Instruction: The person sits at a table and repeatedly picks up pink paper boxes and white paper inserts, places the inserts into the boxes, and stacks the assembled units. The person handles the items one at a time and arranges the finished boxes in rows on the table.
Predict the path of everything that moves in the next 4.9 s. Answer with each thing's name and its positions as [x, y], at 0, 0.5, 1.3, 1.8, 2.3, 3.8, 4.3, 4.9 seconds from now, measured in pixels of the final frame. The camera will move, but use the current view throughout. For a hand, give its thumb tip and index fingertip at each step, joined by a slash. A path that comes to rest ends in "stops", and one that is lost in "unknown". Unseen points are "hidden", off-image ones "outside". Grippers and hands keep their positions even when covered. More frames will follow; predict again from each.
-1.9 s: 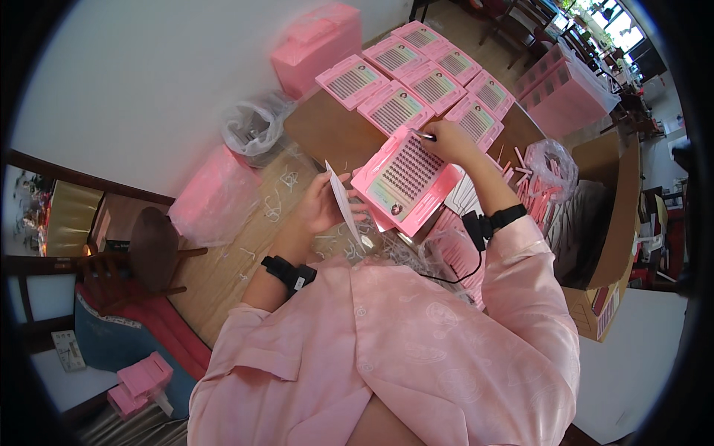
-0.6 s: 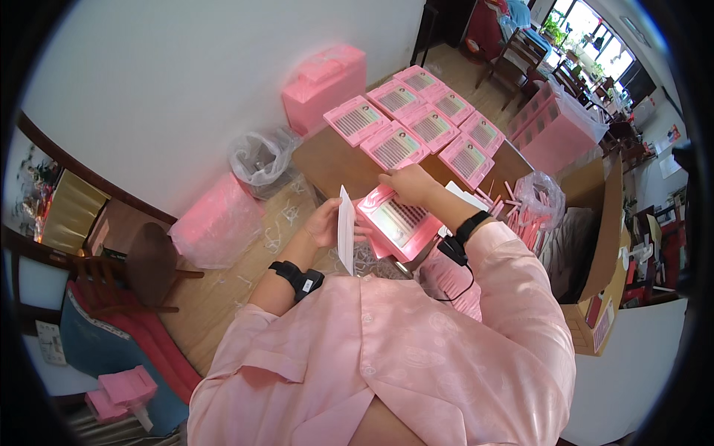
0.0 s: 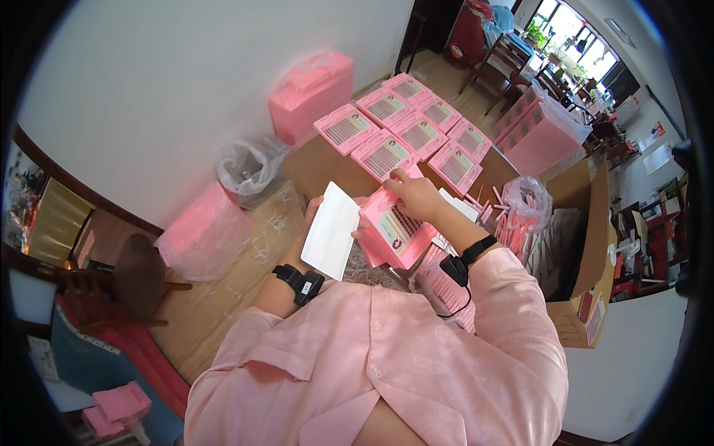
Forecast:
pink tray with eyelash card: [398, 221] [402, 226] [418, 221] [478, 148] [319, 157] [309, 156] stops
white-backed eyelash card: [331, 231] [338, 237] [354, 221] [333, 226] [296, 231] [287, 179] [274, 160] [266, 162]
metal tweezers: hidden hidden hidden [522, 149] [350, 155] [317, 161] [302, 227] [305, 195]
left hand: [322, 192]/[364, 200] [369, 188]/[378, 200] [381, 198]/[383, 203] [349, 190]/[359, 200] [308, 192]/[324, 210] [281, 125]/[323, 145] [259, 113]/[303, 127] [244, 115]/[293, 124]
right hand: [402, 201]/[389, 187] [411, 209]/[398, 194] [431, 214]/[423, 201] [492, 152]/[498, 146] [336, 158]/[338, 163] [314, 168]/[319, 172] [295, 229]/[301, 234] [290, 245]/[296, 248]

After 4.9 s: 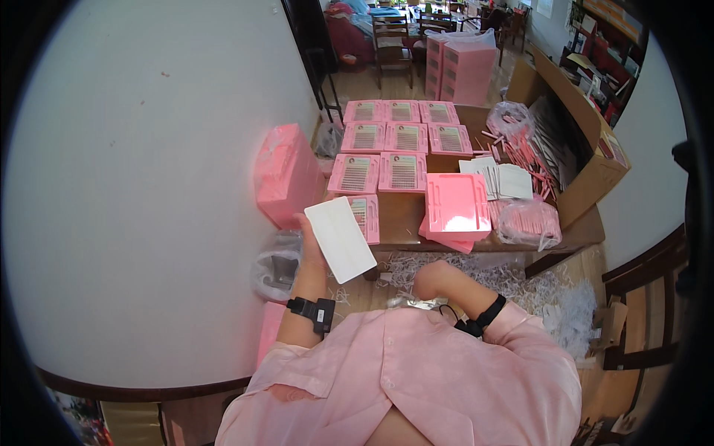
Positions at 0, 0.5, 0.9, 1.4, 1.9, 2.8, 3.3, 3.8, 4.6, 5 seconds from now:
white-backed eyelash card: [340, 239] [357, 249] [368, 234] [452, 221] [463, 213] [457, 206] [459, 204] [398, 180] [407, 194] [464, 223]
pink plastic tray: [457, 203] [457, 203] [457, 203] [457, 203] [457, 203] [456, 207] [457, 206] [397, 183] [405, 197] [466, 224]
stack of empty pink trays: [455, 241] [455, 241] [455, 241] [455, 241] [455, 241] [455, 241] [455, 241] [452, 211] [452, 211] [500, 239]
metal tweezers: [397, 237] [384, 213] [418, 266] [491, 223] [497, 225] [463, 230] [471, 211] hidden hidden hidden
left hand: [292, 214]/[333, 194] [304, 216]/[355, 197] [323, 209]/[351, 193] [446, 270]/[481, 236] [449, 249]/[477, 215] [435, 216]/[424, 210] [433, 207]/[429, 209] [379, 201]/[386, 197] [415, 218]/[423, 217] [448, 235]/[458, 237]
right hand: [411, 285]/[414, 285] [388, 218]/[390, 217] [431, 271]/[432, 271] [487, 233]/[483, 238] [487, 230]/[482, 234] [471, 234]/[475, 235] [474, 213]/[475, 211] [474, 218]/[472, 227] [483, 220]/[479, 224] [519, 260]/[510, 262]

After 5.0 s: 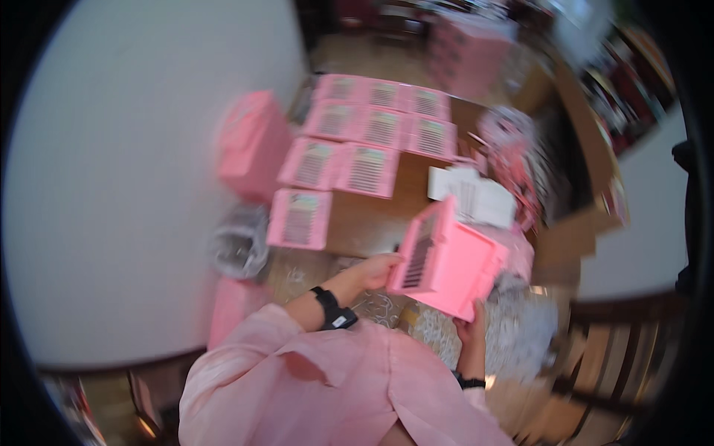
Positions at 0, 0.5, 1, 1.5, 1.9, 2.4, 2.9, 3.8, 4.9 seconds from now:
white-backed eyelash card: [422, 248] [389, 250] [341, 213] [368, 222] stops
pink plastic tray: [424, 249] [390, 251] [341, 215] [368, 223] stops
stack of empty pink trays: [461, 269] [434, 253] [420, 242] [428, 244] [437, 244] [344, 248] [213, 324] [210, 314] [215, 311]
left hand: [402, 256]/[413, 258] [372, 261]/[382, 255] [311, 220]/[310, 220] [348, 223]/[338, 212] [407, 236]/[417, 247] [302, 270]/[319, 257] [230, 343]/[229, 336] [231, 340]/[234, 347] [333, 254]/[336, 256]
right hand: [476, 296]/[466, 293] [467, 262]/[457, 268] [454, 252]/[448, 259] [463, 257]/[454, 263] [476, 261]/[468, 266] [399, 247]/[393, 238] [235, 306]/[244, 299] [221, 319]/[221, 314] [434, 293]/[431, 299]

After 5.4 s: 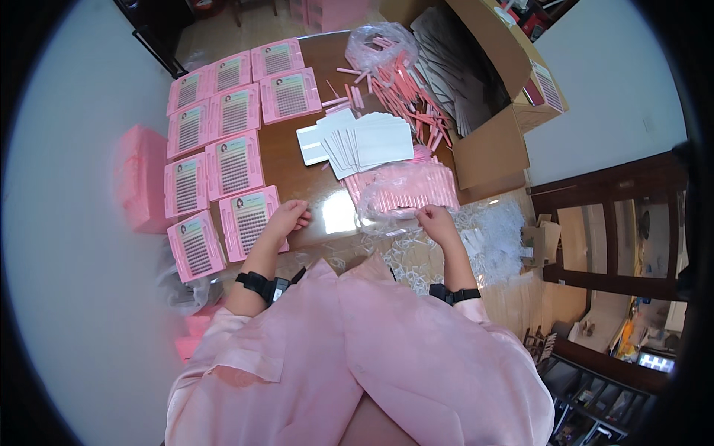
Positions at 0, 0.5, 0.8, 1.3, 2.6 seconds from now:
bunch of pink tubes: hidden hidden hidden [358, 227] [228, 272]
left hand: [306, 202]/[310, 206] [307, 207]/[313, 208] [293, 224]/[301, 225] [357, 218]/[366, 211] [229, 262]/[232, 251]
right hand: [414, 213]/[417, 217] [378, 194]/[385, 198] [381, 193]/[384, 193] [357, 236]/[348, 225] [239, 238]/[241, 222]

